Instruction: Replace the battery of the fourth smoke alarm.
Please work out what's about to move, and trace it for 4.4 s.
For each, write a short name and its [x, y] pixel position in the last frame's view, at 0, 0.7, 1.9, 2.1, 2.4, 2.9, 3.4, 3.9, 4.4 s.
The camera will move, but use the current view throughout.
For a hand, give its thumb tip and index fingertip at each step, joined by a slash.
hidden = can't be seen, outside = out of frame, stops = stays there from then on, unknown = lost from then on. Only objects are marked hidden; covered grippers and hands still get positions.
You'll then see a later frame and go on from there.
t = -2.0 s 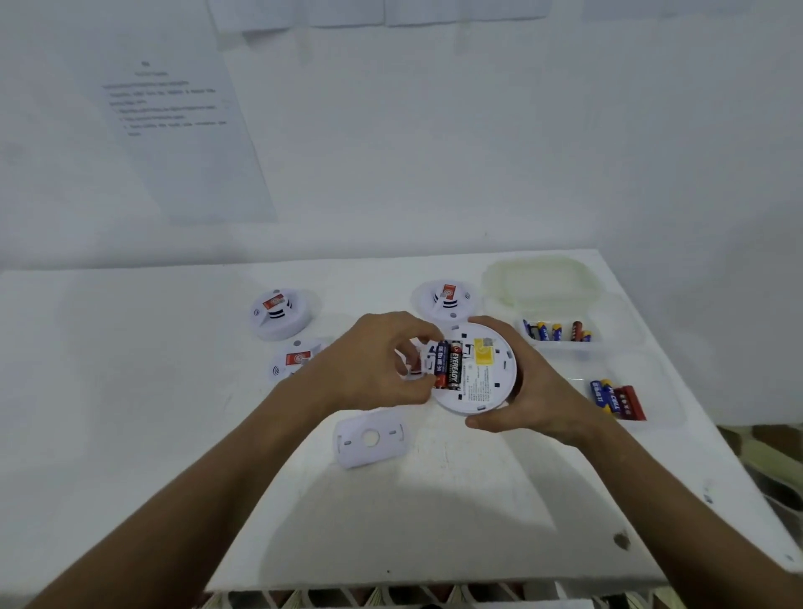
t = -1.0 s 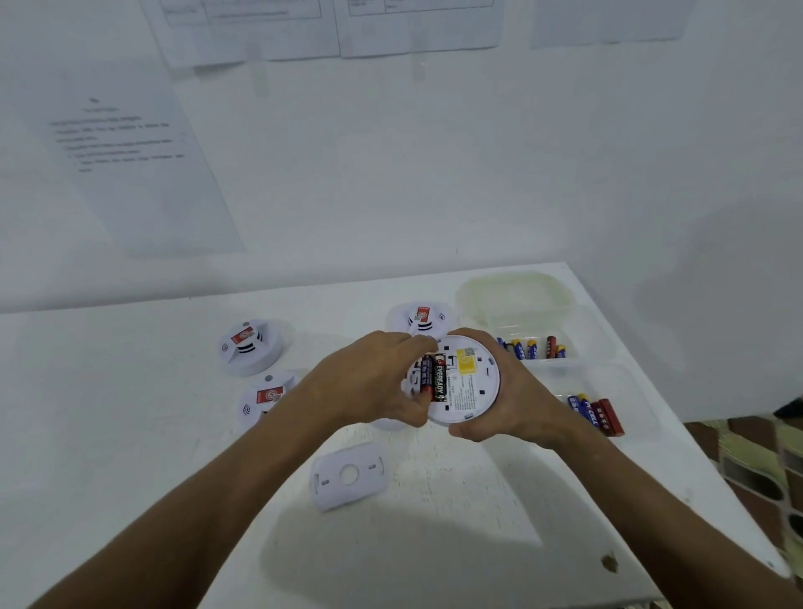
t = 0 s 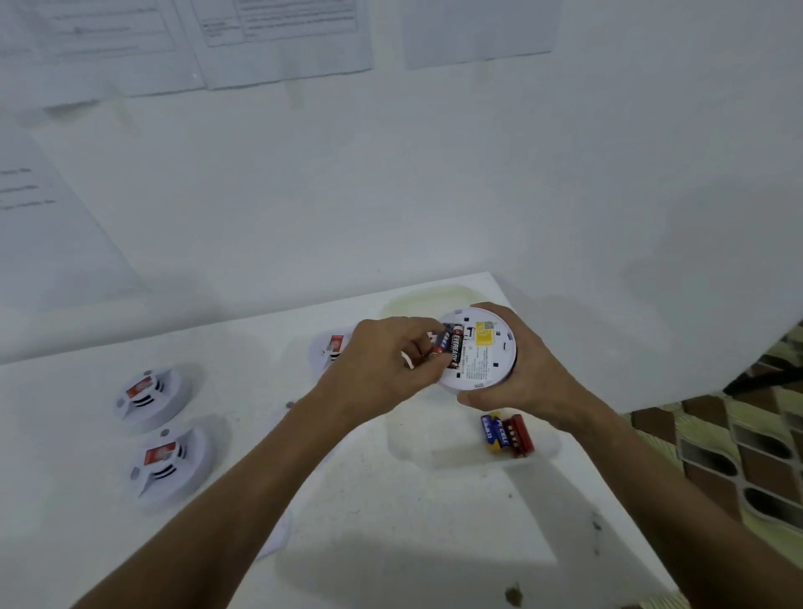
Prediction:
white round smoke alarm: [474, 348] [549, 337] [519, 344] [513, 344] [510, 339] [540, 345] [556, 367] [585, 403] [598, 421]
blue and red AA battery: [442, 342] [457, 373] hidden hidden hidden hidden hidden hidden hidden
black and red AA battery: [455, 347] [535, 336] [506, 344] [502, 344] [496, 335] [458, 346] [462, 368] hidden hidden
left hand: [446, 355]/[445, 330] [451, 360]/[458, 335] [503, 359]/[506, 323] [501, 363]/[501, 325] [498, 350]/[486, 320] [465, 335]/[457, 329] [462, 354]/[456, 342] [501, 438]/[498, 386] [509, 451]/[507, 385]
right hand: [463, 400]/[462, 316] [547, 384]/[541, 310] [516, 391]/[506, 312] [513, 392]/[499, 312] [508, 387]/[495, 311] [537, 393]/[532, 319] [552, 416]/[546, 338] [586, 458]/[574, 373] [597, 477]/[585, 388]

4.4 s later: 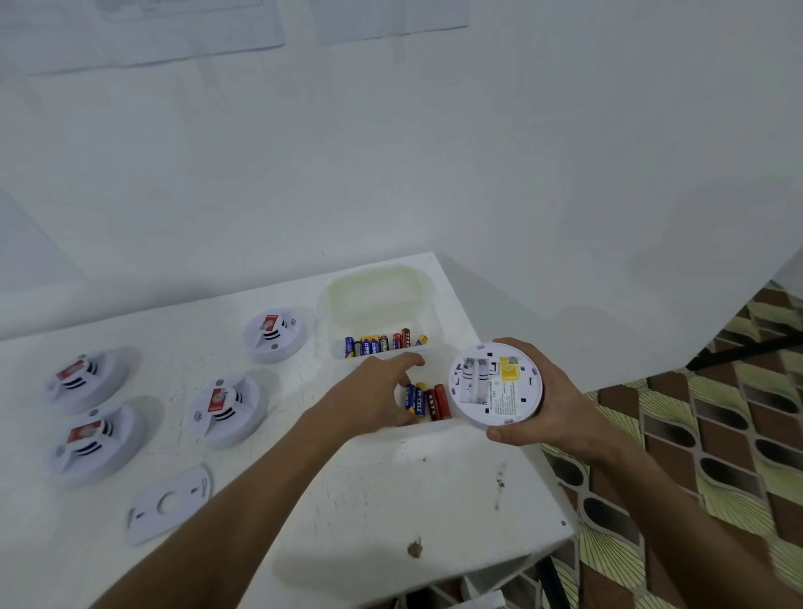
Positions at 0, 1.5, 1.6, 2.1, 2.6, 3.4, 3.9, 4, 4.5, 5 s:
white round smoke alarm: [496, 384] [449, 356] [449, 353] [486, 361] [486, 363] [463, 363] [409, 352] [390, 351] [264, 372] [189, 392]
blue and yellow AA battery: [410, 399] [421, 351] [420, 348] [460, 358] [461, 361] [414, 354] [382, 349] [363, 353] [235, 380] [159, 404]
blue and yellow AA battery: [420, 401] [420, 401] [420, 401] [420, 401] [421, 400] [431, 350] [394, 348] [374, 348] [239, 375] [165, 397]
left hand: [423, 418]/[426, 357] [428, 372]/[423, 287] [425, 364]/[419, 286] [422, 404]/[425, 336] [427, 414]/[432, 328] [440, 363]/[428, 277] [392, 360]/[382, 284] [375, 389]/[360, 289] [233, 418]/[210, 323] [153, 443]/[154, 358]
right hand: [489, 436]/[487, 354] [444, 400]/[439, 324] [444, 398]/[439, 318] [483, 405]/[478, 333] [483, 409]/[478, 337] [455, 407]/[454, 332] [408, 400]/[400, 319] [391, 401]/[379, 320] [260, 422]/[253, 340] [191, 443]/[178, 363]

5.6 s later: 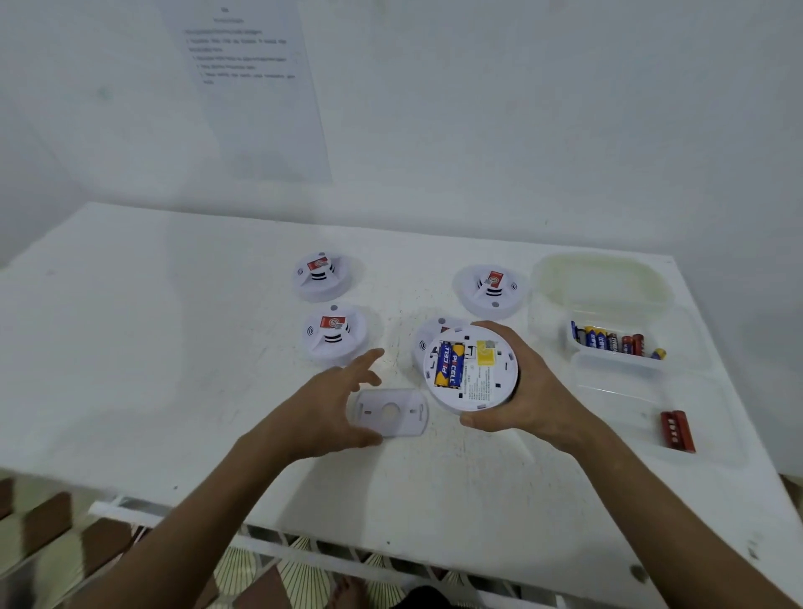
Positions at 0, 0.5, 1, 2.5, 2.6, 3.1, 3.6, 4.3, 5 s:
white round smoke alarm: [470, 368] [479, 379] [474, 346] [473, 331] [475, 330] [480, 330] [482, 315] [448, 325] [447, 324]
white plastic mounting plate: [390, 412] [387, 389] [472, 340] [472, 326] [474, 324] [477, 326] [483, 308] hidden hidden
left hand: [387, 440]/[385, 347] [383, 418]/[371, 324] [458, 373]/[456, 266] [471, 351]/[471, 272] [470, 352]/[475, 271] [460, 353]/[484, 269] [446, 353]/[438, 255] [432, 342]/[416, 242] [431, 365]/[439, 277]
right hand: [466, 422]/[466, 336] [473, 435]/[474, 346] [463, 404]/[465, 308] [465, 379]/[474, 295] [468, 376]/[473, 294] [477, 379]/[475, 299] [476, 370]/[478, 282] [445, 370]/[442, 277] [448, 375]/[456, 282]

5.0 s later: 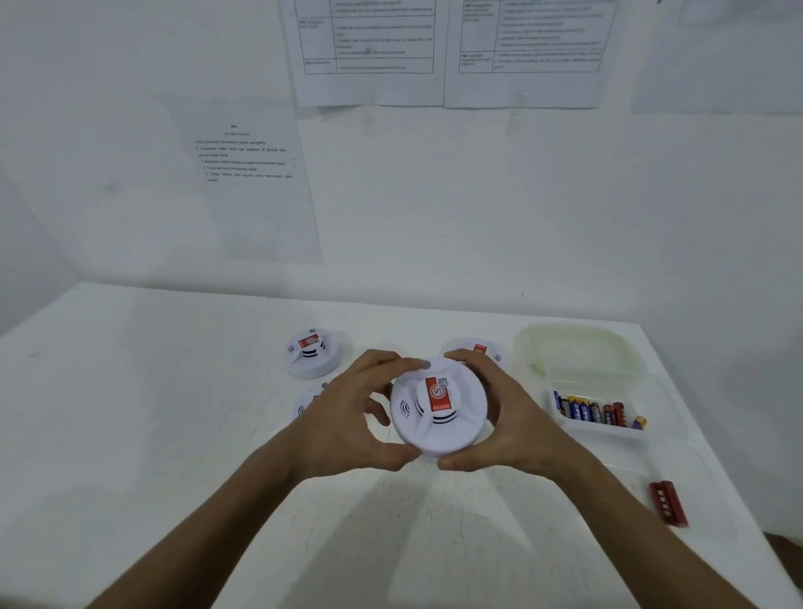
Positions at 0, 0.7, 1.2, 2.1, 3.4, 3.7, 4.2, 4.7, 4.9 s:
white round smoke alarm: [438, 406] [406, 409] [388, 395] [375, 364] [376, 336] [373, 331] [373, 329] stops
left hand: [425, 449]/[429, 363] [403, 449]/[407, 374] [388, 431]/[393, 364] [379, 405]/[392, 336] [379, 382]/[374, 292] [376, 376]/[371, 292] [373, 369]/[372, 307] [373, 370]/[370, 300] [372, 363]/[370, 298]
right hand: [442, 458]/[444, 362] [420, 463]/[419, 372] [408, 453]/[408, 361] [392, 424]/[397, 337] [394, 390]/[404, 317] [391, 384]/[402, 314] stops

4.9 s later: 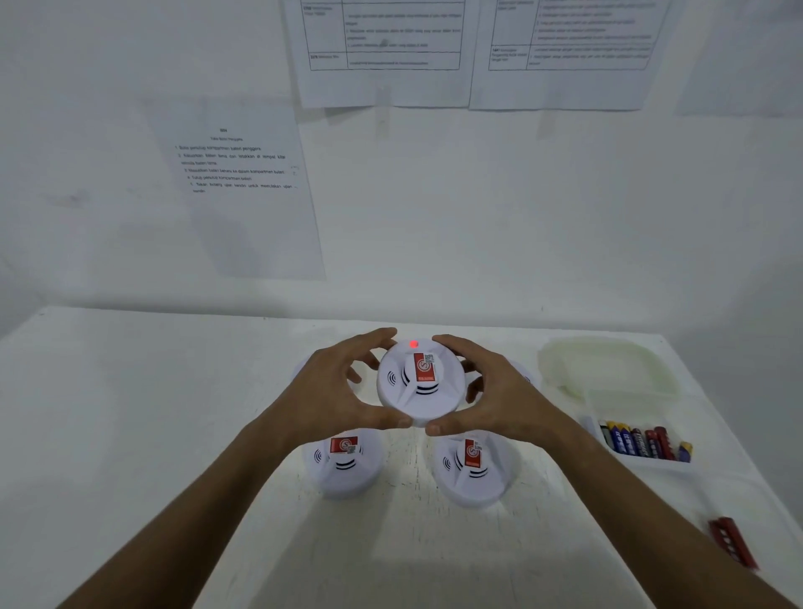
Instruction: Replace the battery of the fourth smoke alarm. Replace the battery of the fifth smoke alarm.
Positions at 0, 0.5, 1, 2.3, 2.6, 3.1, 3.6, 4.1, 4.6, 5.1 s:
white round smoke alarm: [420, 382] [413, 369] [411, 375] [435, 395] stops
white round smoke alarm: [521, 375] [521, 375] [521, 375] [508, 373] [542, 368] [617, 445] [658, 469] [682, 459] [692, 464] [673, 440]
white plastic mounting plate: hidden hidden hidden hidden hidden hidden hidden [667, 447] [679, 448] [655, 428]
left hand: [412, 417]/[399, 334] [404, 395]/[392, 319] [404, 402]/[395, 333] [503, 401]/[497, 318] [524, 400]/[520, 297] [596, 472]/[576, 341] [642, 492]/[601, 364] [664, 522]/[622, 379] [628, 482]/[603, 380] [683, 516]/[599, 389]
right hand: [426, 429]/[428, 344] [419, 404]/[423, 342] [417, 408]/[425, 351] [513, 411]/[522, 339] [544, 411]/[552, 320] [616, 500]/[588, 378] [657, 528]/[626, 411] [679, 530]/[658, 408] [713, 535]/[669, 398] [683, 525]/[672, 398]

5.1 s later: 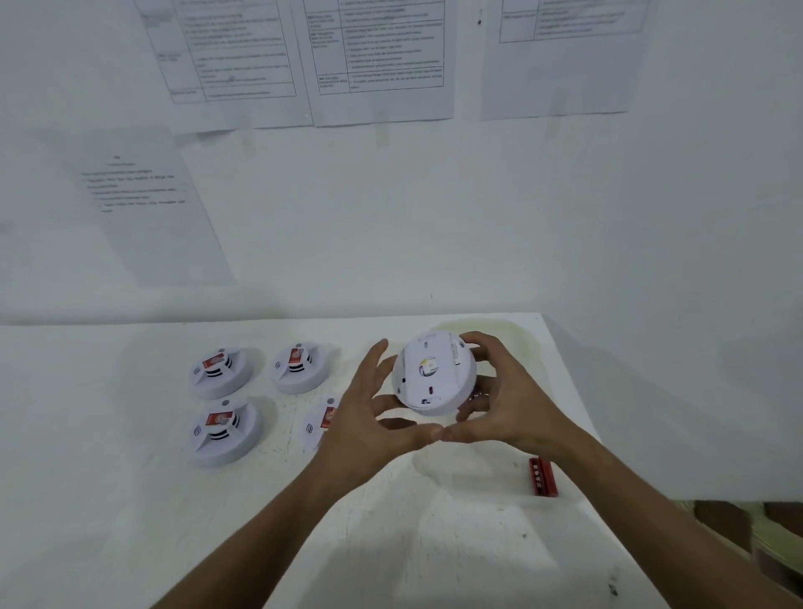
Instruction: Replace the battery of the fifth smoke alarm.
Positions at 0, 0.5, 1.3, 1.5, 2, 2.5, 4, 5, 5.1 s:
white round smoke alarm: [434, 373] [437, 404] [441, 389] [441, 391] [438, 387] [414, 406] [445, 429] [476, 421] [475, 421]
white plastic mounting plate: [429, 367] [435, 398] [441, 386] [441, 388] [436, 384] [409, 400] [362, 505] stops
left hand: [440, 432]/[393, 341] [419, 449]/[418, 324] [422, 415]/[418, 353] [425, 413]/[418, 357] [430, 417]/[422, 363] [404, 436]/[391, 384] [360, 482]/[351, 447] [449, 449]/[447, 405] [450, 445]/[449, 399]
right hand: [441, 440]/[450, 343] [458, 463]/[431, 350] [440, 444]/[431, 352] [439, 443]/[431, 353] [436, 438]/[429, 352] [410, 459]/[402, 370] [451, 490]/[435, 394] [477, 479]/[461, 384] [476, 476]/[459, 384]

